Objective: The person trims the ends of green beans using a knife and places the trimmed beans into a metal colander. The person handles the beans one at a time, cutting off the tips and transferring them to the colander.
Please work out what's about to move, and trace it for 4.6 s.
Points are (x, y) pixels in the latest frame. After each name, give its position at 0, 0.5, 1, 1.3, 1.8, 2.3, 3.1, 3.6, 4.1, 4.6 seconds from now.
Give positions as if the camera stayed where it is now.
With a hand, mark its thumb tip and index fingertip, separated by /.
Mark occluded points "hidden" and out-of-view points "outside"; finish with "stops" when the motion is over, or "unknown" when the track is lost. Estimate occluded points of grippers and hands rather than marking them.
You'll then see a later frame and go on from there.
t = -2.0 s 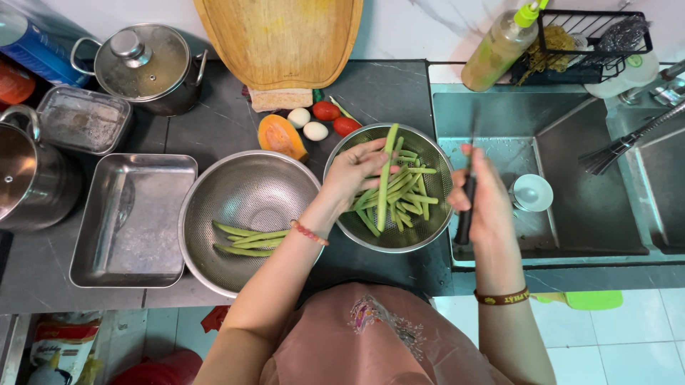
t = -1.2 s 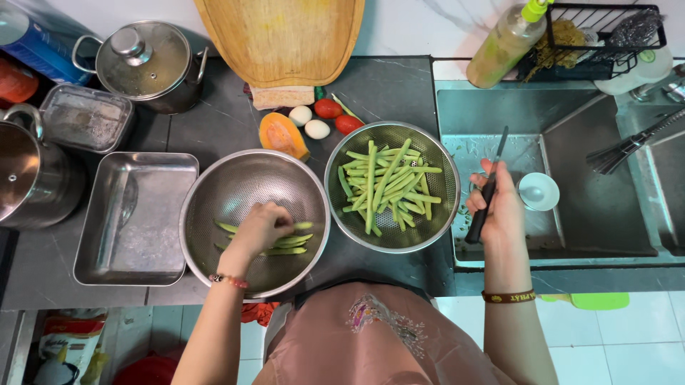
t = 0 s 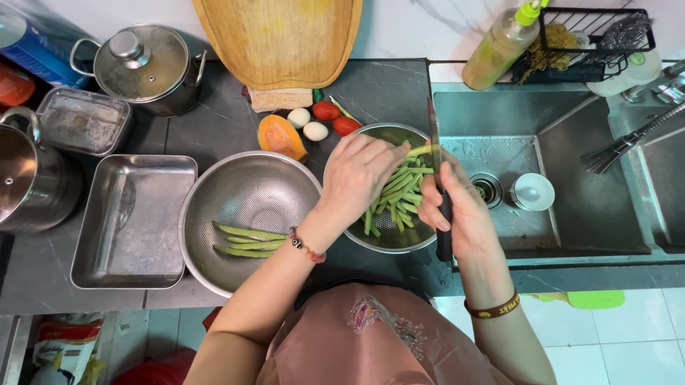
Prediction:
black-handled knife: (441, 184) (447, 183) (480, 199) (449, 187) (435, 189) (443, 182) (473, 175) (418, 189) (400, 200) (492, 184)
green bean: (398, 157) (387, 159) (384, 134) (394, 140) (382, 138) (391, 146) (399, 162) (384, 155) (389, 148) (388, 170)
left hand: (404, 155)/(402, 156) (406, 156)/(412, 146) (364, 129)/(361, 119) (379, 139)/(377, 125) (375, 135)/(375, 124) (391, 147)/(388, 128) (402, 158)/(401, 139) (386, 138)/(385, 133) (394, 142)/(391, 135) (401, 165)/(387, 152)
right hand: (447, 167)/(427, 147) (460, 163)/(429, 153) (491, 175)/(478, 184) (458, 162)/(434, 155) (442, 173)/(432, 145) (454, 166)/(447, 164) (484, 154)/(476, 159) (420, 200)/(428, 158) (389, 210)/(388, 181) (502, 154)/(492, 142)

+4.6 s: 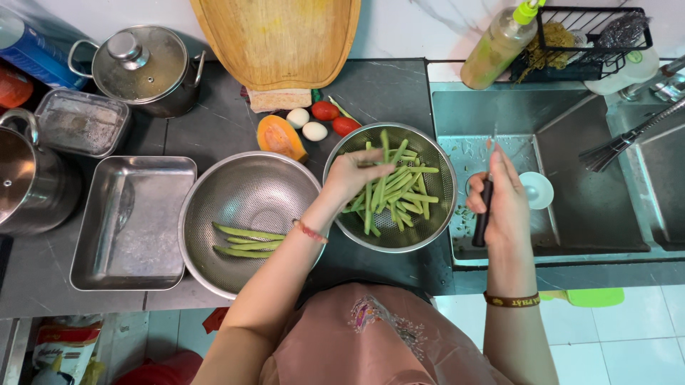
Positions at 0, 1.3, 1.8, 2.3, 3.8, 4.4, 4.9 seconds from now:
black-handled knife: (488, 184) (478, 195) (423, 195) (436, 185) (444, 186) (431, 195) (477, 180)
green bean: hidden (270, 198) (378, 162) (371, 167) (384, 141) (380, 144) (387, 166)
left hand: (398, 166)/(384, 153) (283, 205)/(279, 201) (398, 162)/(388, 164) (407, 159)/(403, 162) (356, 137)/(360, 125) (399, 148)/(387, 132) (388, 178)/(384, 157)
right hand: (498, 154)/(488, 142) (486, 161)/(472, 159) (427, 174)/(418, 150) (447, 165)/(426, 156) (457, 170)/(431, 155) (436, 182)/(429, 176) (490, 154)/(471, 151)

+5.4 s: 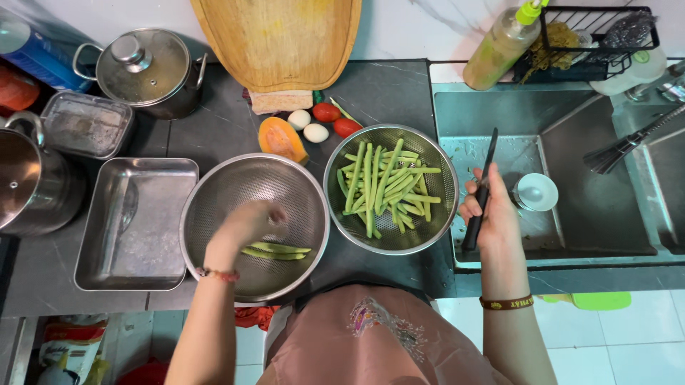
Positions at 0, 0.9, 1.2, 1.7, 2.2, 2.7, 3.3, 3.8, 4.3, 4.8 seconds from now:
black-handled knife: (483, 187) (425, 211) (425, 199) (433, 194) (484, 191) (453, 192) (445, 190) (454, 189) (476, 192) (484, 198)
green bean: hidden (338, 171) (363, 167) (375, 158) (394, 145) (395, 146) (394, 147) (401, 154) (389, 167) (391, 183)
left hand: (289, 231)/(286, 220) (353, 176)/(354, 163) (388, 164)/(391, 154) (399, 159)/(407, 154) (381, 145)/(379, 130) (371, 142)/(372, 128) (370, 147)/(374, 133) (376, 155)/(380, 133) (386, 149)/(379, 141) (303, 190)/(293, 184)
right hand: (494, 163)/(476, 173) (419, 183)/(401, 166) (427, 180)/(411, 155) (450, 166)/(425, 194) (502, 169)/(478, 157) (463, 168)/(436, 159) (456, 166)/(431, 152) (471, 166)/(443, 156) (496, 170)/(475, 173) (495, 181)/(476, 184)

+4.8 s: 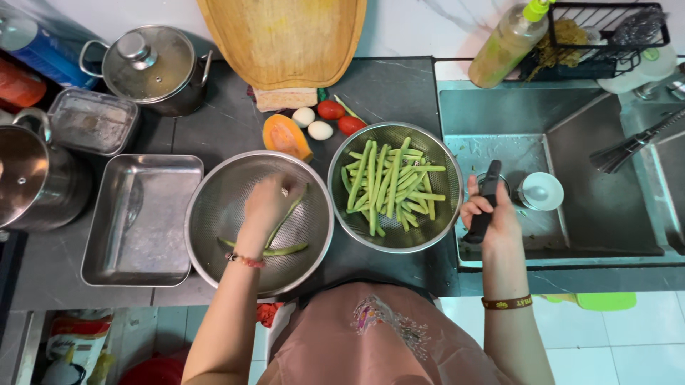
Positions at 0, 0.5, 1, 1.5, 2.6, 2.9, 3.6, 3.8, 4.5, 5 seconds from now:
black-handled knife: (487, 198) (473, 193) (427, 208) (437, 191) (503, 191) (501, 199) (443, 186) (444, 187) (427, 220) (485, 184)
green bean: (286, 216) (298, 177) (374, 173) (388, 165) (379, 142) (376, 135) (393, 138) (395, 141) (389, 162) (390, 175)
left hand: (304, 189)/(294, 183) (306, 181)/(302, 172) (383, 172)/(387, 164) (399, 165)/(395, 168) (374, 141)/(372, 127) (358, 133)/(357, 116) (374, 140)/(373, 124) (379, 144)/(378, 127) (387, 147)/(389, 138) (403, 175)/(387, 145)
right hand: (498, 180)/(479, 184) (485, 167)/(467, 168) (425, 179)/(415, 156) (447, 172)/(427, 159) (528, 167)/(503, 175) (525, 171)/(507, 180) (452, 168)/(433, 155) (457, 166)/(443, 174) (421, 191)/(413, 183) (500, 153)/(491, 152)

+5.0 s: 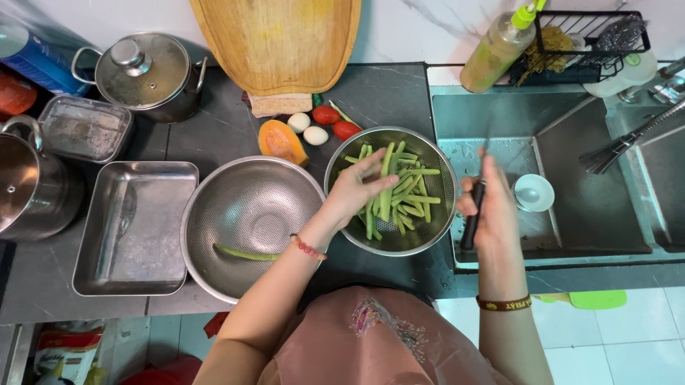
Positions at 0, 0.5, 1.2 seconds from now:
black-handled knife: (478, 187) (477, 207) (451, 195)
green bean: (256, 257) (256, 257) (279, 206)
left hand: (397, 180)/(382, 150) (277, 238)/(283, 226) (299, 207)/(295, 201)
right hand: (492, 157)/(483, 156) (490, 173)/(479, 180) (456, 168)/(440, 166)

